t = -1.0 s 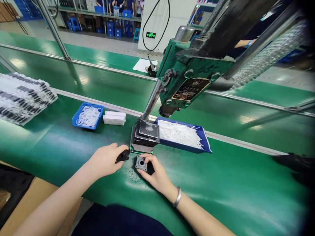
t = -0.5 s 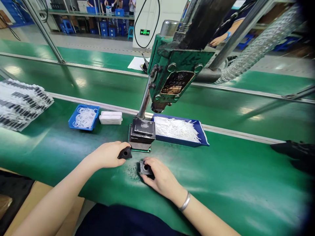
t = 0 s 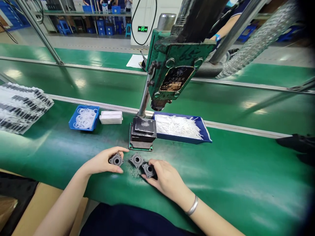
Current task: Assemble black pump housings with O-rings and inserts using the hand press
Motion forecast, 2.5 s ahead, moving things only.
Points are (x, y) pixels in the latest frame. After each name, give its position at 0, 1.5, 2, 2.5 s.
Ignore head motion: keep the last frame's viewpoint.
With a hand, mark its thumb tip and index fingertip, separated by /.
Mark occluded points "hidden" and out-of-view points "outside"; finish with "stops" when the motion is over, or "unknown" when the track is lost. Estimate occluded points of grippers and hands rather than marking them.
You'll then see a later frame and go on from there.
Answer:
black pump housing: (116, 160) (119, 152) stops
black pump housing: (149, 170) (140, 155) stops

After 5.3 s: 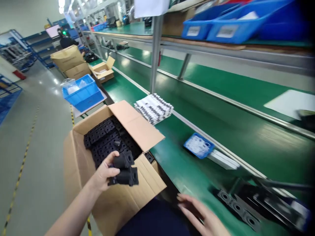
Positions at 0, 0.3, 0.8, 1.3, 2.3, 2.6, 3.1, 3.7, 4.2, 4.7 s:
black pump housing: (124, 160) (181, 182) (220, 205) (220, 206) (240, 226) (244, 226) hidden hidden (241, 216) (257, 230)
black pump housing: (128, 176) (194, 209) (236, 234) (226, 218) (232, 216) (228, 212) (231, 213) (234, 213) (237, 214) (240, 215)
black pump housing: (113, 179) (172, 202) (214, 217) (217, 204) (224, 208) (222, 207) (219, 206) (222, 206) (212, 204) (210, 209)
left hand: (118, 169)/(120, 155) (180, 195)/(175, 175) (235, 218)/(223, 197) (224, 216)/(232, 208) (226, 216)/(232, 210) (226, 213)/(224, 202) (225, 213)/(222, 204) (232, 217)/(223, 205) (213, 195)/(217, 201) (215, 196)/(210, 201)
right hand: (183, 208)/(176, 194) (192, 219)/(203, 186) outside/(268, 218) (234, 218)/(241, 207) (246, 230)/(275, 234) (251, 232)/(275, 233) (239, 220)/(247, 220) (240, 218)/(243, 220) (243, 221)/(244, 214) (217, 216)/(214, 203)

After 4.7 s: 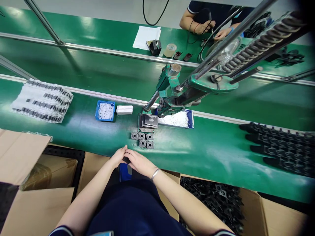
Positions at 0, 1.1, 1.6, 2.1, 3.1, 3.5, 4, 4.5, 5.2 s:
open cardboard box of housings: (20, 170) (20, 170) (20, 170) (16, 212) (6, 213) stops
black pump housing: (143, 144) (142, 145) (139, 151) hidden hidden hidden hidden hidden hidden
left hand: (128, 146)/(130, 150) (139, 150)/(141, 133) (137, 153)/(136, 138) outside (28, 172)/(20, 165) (21, 174)/(21, 167) (20, 172)/(21, 166) (23, 170)/(19, 165) outside
right hand: (129, 162)/(123, 156) (146, 150)/(143, 133) (141, 151)/(140, 136) (55, 200)/(43, 193) (2, 214)/(7, 218) outside/(4, 217) outside outside outside

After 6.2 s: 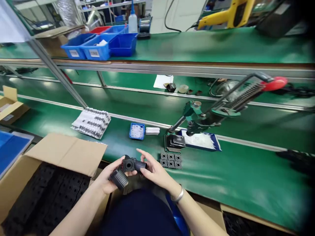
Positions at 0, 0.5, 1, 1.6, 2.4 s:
black pump housing: (140, 165) (156, 159) (153, 155) (149, 157) hidden
black pump housing: (128, 165) (137, 155) (144, 151) (141, 153) (145, 153)
black pump housing: (119, 180) (129, 167) (139, 159) (136, 160) (136, 161)
left hand: (125, 157)/(130, 159) (135, 148)/(136, 151) (141, 146)/(143, 150) (139, 149)/(141, 152) (138, 150)/(140, 154)
right hand: (140, 169)/(136, 155) (152, 164)/(158, 158) (150, 155)/(152, 154) (148, 159)/(149, 154) (145, 157)/(144, 150)

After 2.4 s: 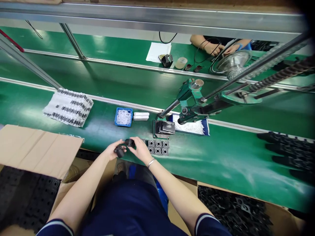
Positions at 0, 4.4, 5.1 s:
black pump housing: (120, 151) (131, 141) (131, 141)
left hand: (122, 140)/(125, 143) (29, 164)/(27, 161) unknown

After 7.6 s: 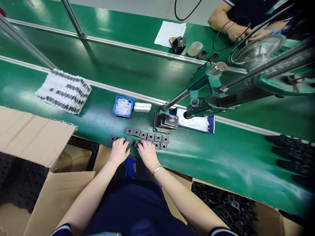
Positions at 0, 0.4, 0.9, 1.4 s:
black pump housing: (113, 139) (113, 139) (114, 139) (126, 139)
black pump housing: (128, 142) (133, 140) stops
left hand: (127, 148)/(130, 143) (130, 145)/(134, 142) (116, 142)/(115, 133) (127, 141)/(125, 136)
right hand: (139, 148)/(138, 145) (142, 147)/(140, 144) (143, 148)/(143, 145) (148, 151)/(147, 148)

